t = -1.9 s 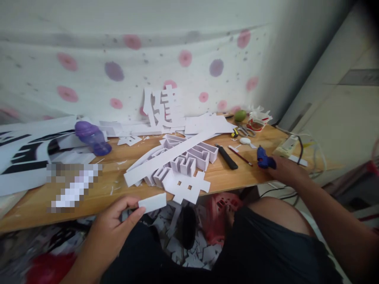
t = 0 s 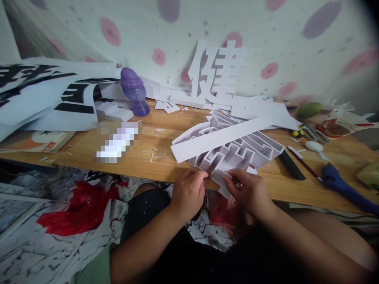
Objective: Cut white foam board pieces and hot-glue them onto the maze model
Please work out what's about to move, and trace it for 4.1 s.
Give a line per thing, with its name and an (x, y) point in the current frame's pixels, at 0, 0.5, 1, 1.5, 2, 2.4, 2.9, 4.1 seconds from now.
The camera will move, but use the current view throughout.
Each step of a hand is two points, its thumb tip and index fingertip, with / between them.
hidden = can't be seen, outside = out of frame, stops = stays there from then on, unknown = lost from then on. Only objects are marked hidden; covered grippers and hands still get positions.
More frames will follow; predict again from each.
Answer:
left hand: (199, 181)/(208, 176) (199, 181)/(208, 176) (199, 180)/(208, 177) (199, 180)/(208, 177) (200, 181)/(214, 169) stops

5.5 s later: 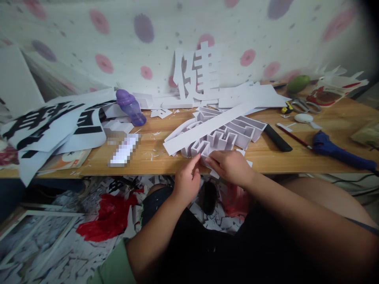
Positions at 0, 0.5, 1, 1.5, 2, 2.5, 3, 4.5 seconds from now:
left hand: (195, 169)/(201, 155) (193, 170)/(201, 155) (193, 170)/(198, 153) (196, 172)/(205, 154) (194, 171)/(205, 155) (196, 171)/(204, 156) (166, 143)/(158, 142) (171, 149)/(169, 152)
right hand: (207, 160)/(214, 164) (207, 160)/(212, 163) (217, 151)/(217, 151) (282, 140)/(272, 143) (285, 146)/(277, 149) (276, 147)/(268, 150) (261, 147)/(252, 149) (284, 132)/(288, 129)

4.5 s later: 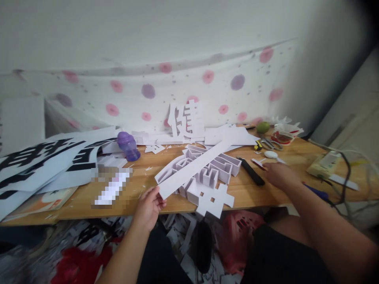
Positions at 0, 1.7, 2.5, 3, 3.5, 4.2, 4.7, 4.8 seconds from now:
black utility knife: (252, 172) hidden (203, 195) (188, 214) (188, 213) (194, 223) (211, 236) (214, 223)
left hand: (162, 186)/(160, 189) (159, 192)/(160, 193) (161, 195)/(162, 197) (161, 196)/(163, 198) (163, 196)/(163, 197) (162, 195)/(163, 198) (158, 192)/(158, 197) (156, 190)/(158, 195)

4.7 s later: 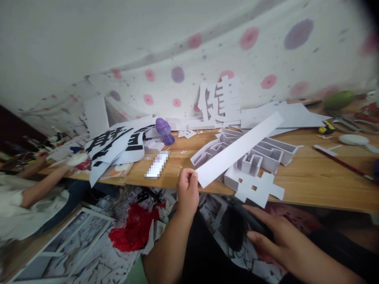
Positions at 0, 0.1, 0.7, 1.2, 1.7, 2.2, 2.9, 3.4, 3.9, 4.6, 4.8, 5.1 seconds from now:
long white foam strip: (238, 150) (237, 149) (238, 154) (231, 151) (230, 152) (234, 145) (233, 133) (229, 139) (221, 144) stops
black utility knife: (252, 221) (255, 209) (251, 161) (229, 153) (216, 164) (217, 161) (216, 139) (199, 153) (255, 157) (254, 177) (268, 164) (266, 167)
narrow white foam piece: hidden hidden hidden hidden hidden hidden (180, 176) (180, 188) (227, 194) (240, 191) (233, 188) (234, 186)
left hand: (195, 172)/(194, 176) (193, 170)/(194, 174) (204, 175)/(203, 176) (202, 184)/(204, 180) (212, 189)/(207, 201) (207, 178)/(208, 191) (165, 163)/(183, 175) (168, 173)/(180, 182) (222, 184)/(224, 187) (233, 185)/(229, 180) (228, 185)/(225, 182) (233, 187)/(231, 186)
right hand: (245, 228)/(234, 206) (248, 223)/(240, 204) (244, 174)/(241, 166) (228, 163)/(223, 152) (220, 176)/(217, 172) (219, 172)/(219, 170) (210, 154)/(214, 153) (202, 159)/(202, 158) (249, 175)/(251, 171) (251, 193)/(252, 187) (260, 180)/(259, 175) (262, 183)/(261, 178)

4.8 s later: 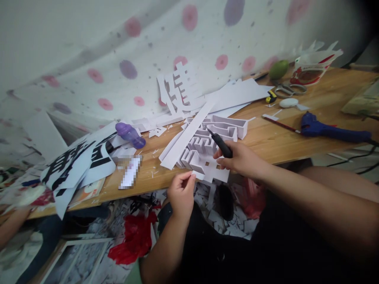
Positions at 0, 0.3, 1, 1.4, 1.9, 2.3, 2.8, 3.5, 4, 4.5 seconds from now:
black utility knife: (221, 144) (221, 148) (219, 149) (220, 150) (220, 150) (217, 177) (216, 173) (220, 200) (222, 203) (223, 188)
narrow white foam piece: (198, 175) (200, 173) (200, 171) (201, 171) (200, 175) (202, 191) (202, 195) (199, 204) (201, 216) (204, 230)
left hand: (193, 174)/(191, 172) (199, 174)/(198, 173) (199, 172)/(199, 174) (200, 172)/(199, 174) (196, 175)/(196, 175) (197, 205)/(201, 207) (203, 195)/(202, 200) (195, 198)/(198, 204) (197, 210)/(200, 214) (198, 218)/(202, 225)
right hand: (218, 161)/(216, 157) (220, 163)/(218, 159) (220, 164)/(219, 160) (219, 165)/(218, 161) (218, 166)/(218, 159) (203, 181)/(203, 181) (205, 193)/(207, 177) (219, 221)/(225, 199) (222, 224)/(228, 199) (221, 208)/(228, 190)

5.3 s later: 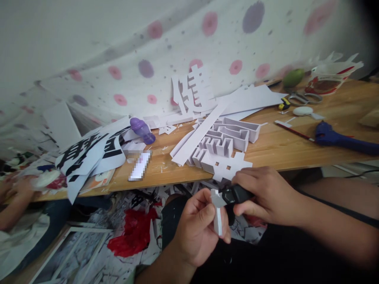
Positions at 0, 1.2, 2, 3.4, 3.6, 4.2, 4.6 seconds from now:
black utility knife: (235, 195) (235, 181) (235, 185) (231, 188) (228, 194) (235, 175) (234, 176)
narrow white foam piece: (217, 215) (220, 215) (220, 201) (213, 202) (212, 200) (211, 202) (217, 198)
left hand: (213, 205)/(215, 208) (217, 206)/(218, 213) (217, 192)/(213, 190) (210, 198)/(208, 192) (210, 198)/(207, 192) (212, 198)/(210, 194) (216, 194)/(214, 190)
right hand: (236, 218)/(238, 199) (235, 196)/(240, 187) (229, 190)/(224, 187) (229, 201)/(234, 190) (229, 203)/(233, 191) (231, 181)/(237, 181) (221, 190)/(222, 186)

